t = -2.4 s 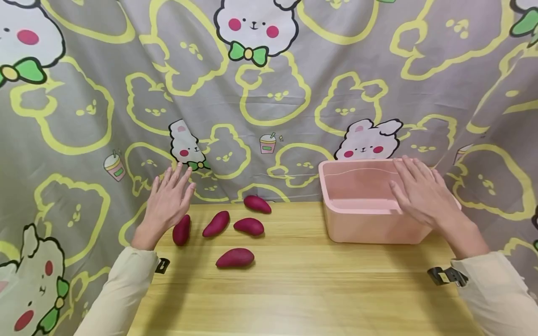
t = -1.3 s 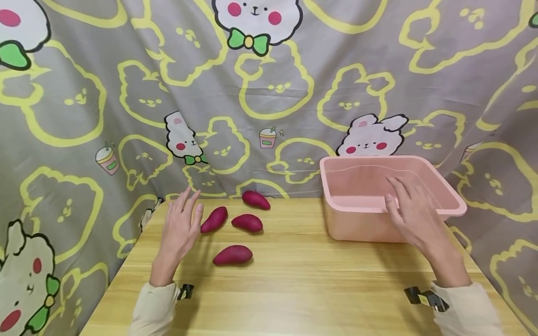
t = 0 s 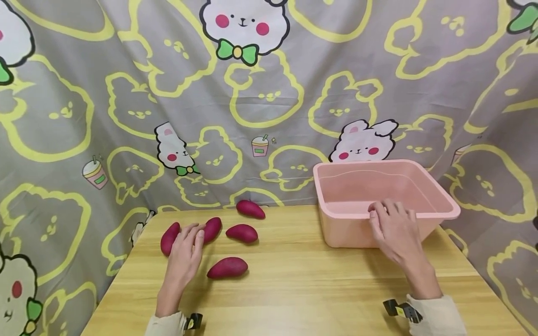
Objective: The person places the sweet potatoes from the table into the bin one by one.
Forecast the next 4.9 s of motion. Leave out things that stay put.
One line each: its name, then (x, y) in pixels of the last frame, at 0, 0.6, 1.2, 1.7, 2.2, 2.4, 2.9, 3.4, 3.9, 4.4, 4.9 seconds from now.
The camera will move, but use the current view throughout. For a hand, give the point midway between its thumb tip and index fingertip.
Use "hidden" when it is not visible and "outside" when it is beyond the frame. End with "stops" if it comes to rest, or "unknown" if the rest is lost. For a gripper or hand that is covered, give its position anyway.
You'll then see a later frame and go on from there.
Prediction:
purple sweet potato: (228, 268) (228, 268) (228, 268) (228, 268) (228, 268) (230, 267) (230, 268) (231, 267) (229, 265) (230, 257) (231, 250)
left hand: (202, 231) (211, 236) (224, 244) (231, 254) (234, 264) (234, 266) (235, 270) (236, 269) (236, 267) (236, 258) (237, 250)

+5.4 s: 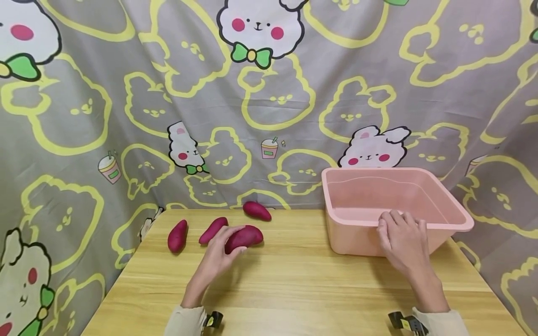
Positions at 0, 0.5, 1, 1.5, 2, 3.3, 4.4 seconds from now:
purple sweet potato: (240, 240) (245, 234) (254, 227) (261, 222) (267, 218) (289, 205) (306, 201)
left hand: (246, 240) (249, 233) (258, 227) (265, 222) (272, 217) (292, 203) (307, 198)

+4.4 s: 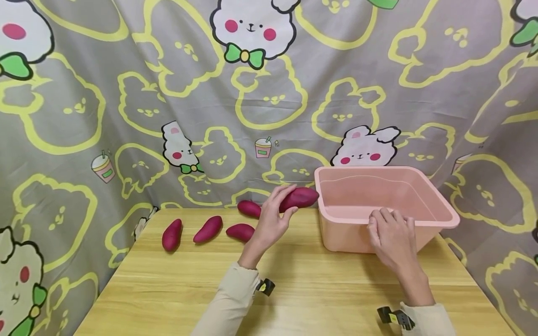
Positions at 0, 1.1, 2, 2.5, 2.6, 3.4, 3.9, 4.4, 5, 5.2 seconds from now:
purple sweet potato: (298, 199) (317, 196) (329, 196) (335, 197) (337, 197) (340, 208) (337, 210) stops
left hand: (299, 196) (317, 194) (328, 193) (334, 195) (336, 196) (344, 204) (345, 206) (337, 206) (312, 209) (303, 211)

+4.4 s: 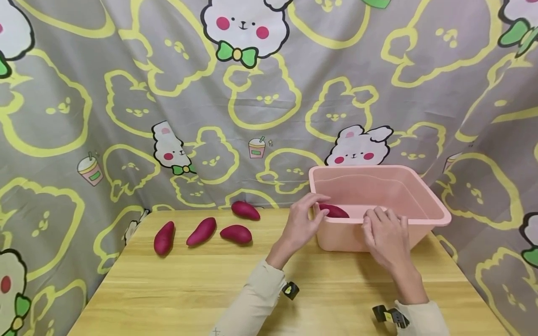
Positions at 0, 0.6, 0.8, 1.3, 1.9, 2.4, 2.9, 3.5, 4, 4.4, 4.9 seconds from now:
left hand: (331, 206) (307, 209) (298, 211) (277, 210) (266, 211) (257, 211) (258, 217) (254, 220) (250, 221) (246, 224) (245, 228)

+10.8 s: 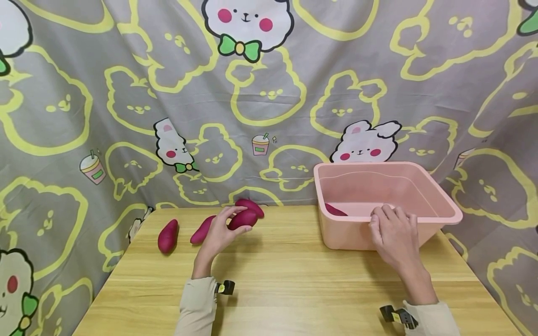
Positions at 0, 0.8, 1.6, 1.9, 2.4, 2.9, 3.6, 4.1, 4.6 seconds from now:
purple sweet potato: (242, 220) (243, 219) (244, 217) (245, 217) (245, 215) (247, 213) (248, 213) (253, 213) (255, 212)
left hand: (248, 220) (249, 220) (250, 218) (251, 217) (252, 214) (253, 212) (256, 211) (260, 212) (263, 211)

